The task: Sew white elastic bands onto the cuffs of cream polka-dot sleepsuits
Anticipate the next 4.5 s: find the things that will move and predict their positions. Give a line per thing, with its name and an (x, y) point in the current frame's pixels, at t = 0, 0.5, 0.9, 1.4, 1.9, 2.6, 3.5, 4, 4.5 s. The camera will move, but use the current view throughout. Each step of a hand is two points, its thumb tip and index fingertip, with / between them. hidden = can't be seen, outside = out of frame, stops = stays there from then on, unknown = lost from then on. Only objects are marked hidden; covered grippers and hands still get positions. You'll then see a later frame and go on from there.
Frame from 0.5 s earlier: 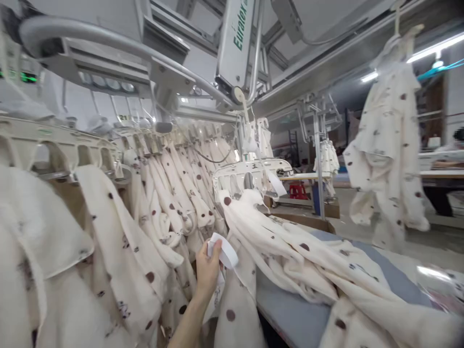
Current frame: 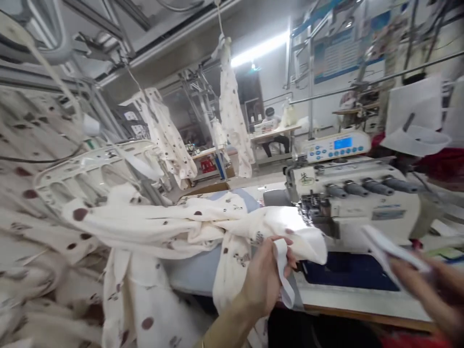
cream polka-dot sleepsuit: (192, 232) (192, 232) (201, 229) (214, 223) (217, 222) (216, 219) (206, 219) (205, 224) (208, 222)
white elastic band loop: (283, 271) (317, 256) (304, 249) (312, 237) (309, 227) (311, 229) (306, 224) (325, 246) (327, 235)
white elastic band loop: (258, 269) (456, 239) stops
left hand: (272, 237)/(291, 243) (312, 258)/(331, 249) (304, 245)/(309, 232) (310, 218)/(307, 219) (312, 216)/(307, 219) (300, 212)/(287, 207) (289, 233)/(292, 230) (323, 257)/(327, 263) (327, 255)/(318, 257)

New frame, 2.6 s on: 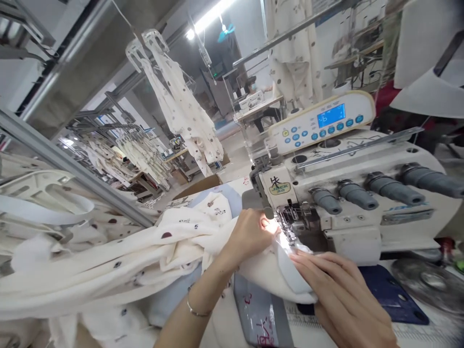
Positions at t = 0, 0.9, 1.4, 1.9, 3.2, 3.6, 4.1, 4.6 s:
cream polka-dot sleepsuit: (174, 253) (160, 257) (150, 274) (155, 270) (161, 258) (163, 261) (155, 269) (162, 262)
white elastic band loop: (290, 263) (283, 256) (307, 309) (309, 291) (301, 271) (296, 254) (302, 280) (297, 262)
left hand: (278, 228)/(259, 228) (258, 277)/(265, 267) (300, 347)/outside (308, 343)/(295, 338) (275, 281)/(284, 271) (285, 287)/(269, 283) outside (281, 282)/(273, 274)
right hand: (323, 289)/(299, 266) (312, 287)/(296, 283) (322, 303)/(296, 287) (325, 331)/(303, 325) (321, 314)/(300, 301) (314, 286)/(294, 274) (324, 323)/(303, 312) (316, 297)/(304, 281)

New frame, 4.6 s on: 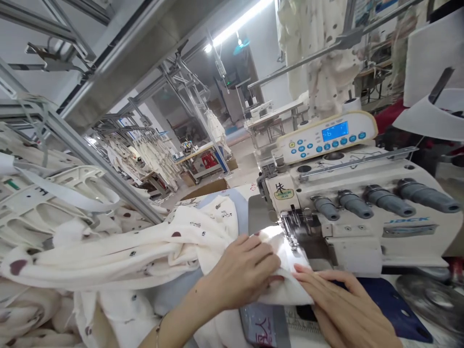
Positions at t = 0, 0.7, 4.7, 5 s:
cream polka-dot sleepsuit: (174, 251) (173, 250) (156, 255) (151, 256)
left hand: (282, 277)/(275, 271) (275, 298)/(285, 272) (225, 282)/(225, 281) (211, 223)/(210, 221)
right hand: (314, 295)/(302, 277) (324, 303)/(303, 282) outside/(257, 345) (266, 337)/(264, 319)

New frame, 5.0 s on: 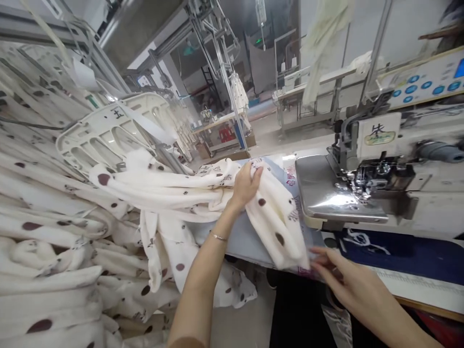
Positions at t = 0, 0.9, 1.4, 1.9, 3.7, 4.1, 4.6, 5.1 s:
cream polka-dot sleepsuit: (203, 193) hidden hidden (238, 187) (236, 183) (246, 179) (248, 174) (240, 173)
white elastic band loop: hidden outside outside outside (338, 221) (338, 222) (342, 211) (336, 202)
right hand: (317, 265)/(311, 254) (293, 227)/(294, 223) unknown

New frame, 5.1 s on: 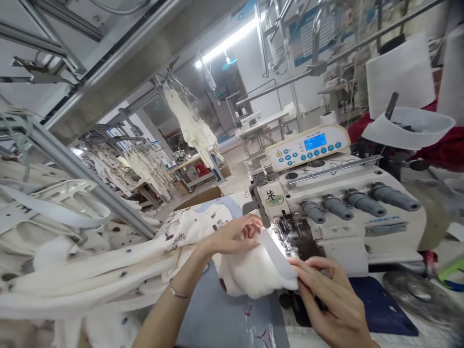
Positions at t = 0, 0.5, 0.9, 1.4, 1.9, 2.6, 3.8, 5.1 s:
cream polka-dot sleepsuit: (167, 256) (164, 271) (153, 278) (162, 274) (167, 260) (161, 271) (169, 260) (166, 267)
white elastic band loop: (278, 255) (283, 260) (296, 269) (301, 279) (291, 269) (294, 271) (297, 276) (296, 277)
left hand: (261, 244)/(262, 236) outside (295, 305)/(298, 289) (297, 325)/(295, 292) (264, 265)/(280, 265) (280, 320)/(296, 321) (295, 331)/(292, 325) (285, 334)/(293, 297)
right hand: (304, 279)/(292, 269) (313, 290)/(296, 267) (310, 324)/(295, 291) (328, 339)/(303, 324) (303, 300)/(297, 282) (315, 316)/(297, 294) (315, 315)/(297, 303) (322, 334)/(298, 320)

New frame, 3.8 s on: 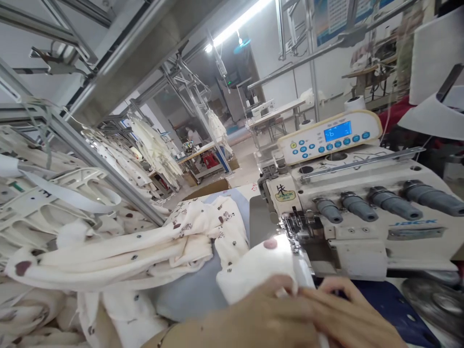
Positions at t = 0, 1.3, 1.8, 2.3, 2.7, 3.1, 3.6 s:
cream polka-dot sleepsuit: (174, 248) (171, 254) (170, 258) (169, 258) (171, 256) (172, 256) (178, 250)
white elastic band loop: (303, 273) (301, 277) (302, 280) (295, 266) (298, 265) (305, 279) (298, 264)
left hand: (298, 328)/(295, 321) (287, 329)/(298, 294) (274, 310)/(296, 312) (294, 330)/(290, 316) (294, 346)/(297, 329) (278, 304)/(291, 280) (269, 271)/(276, 263)
right hand: (320, 315)/(302, 301) (327, 336)/(301, 319) (322, 343)/(320, 335) (334, 318)/(303, 290) (318, 304)/(297, 292) (341, 331)/(308, 315) (314, 300)/(298, 290)

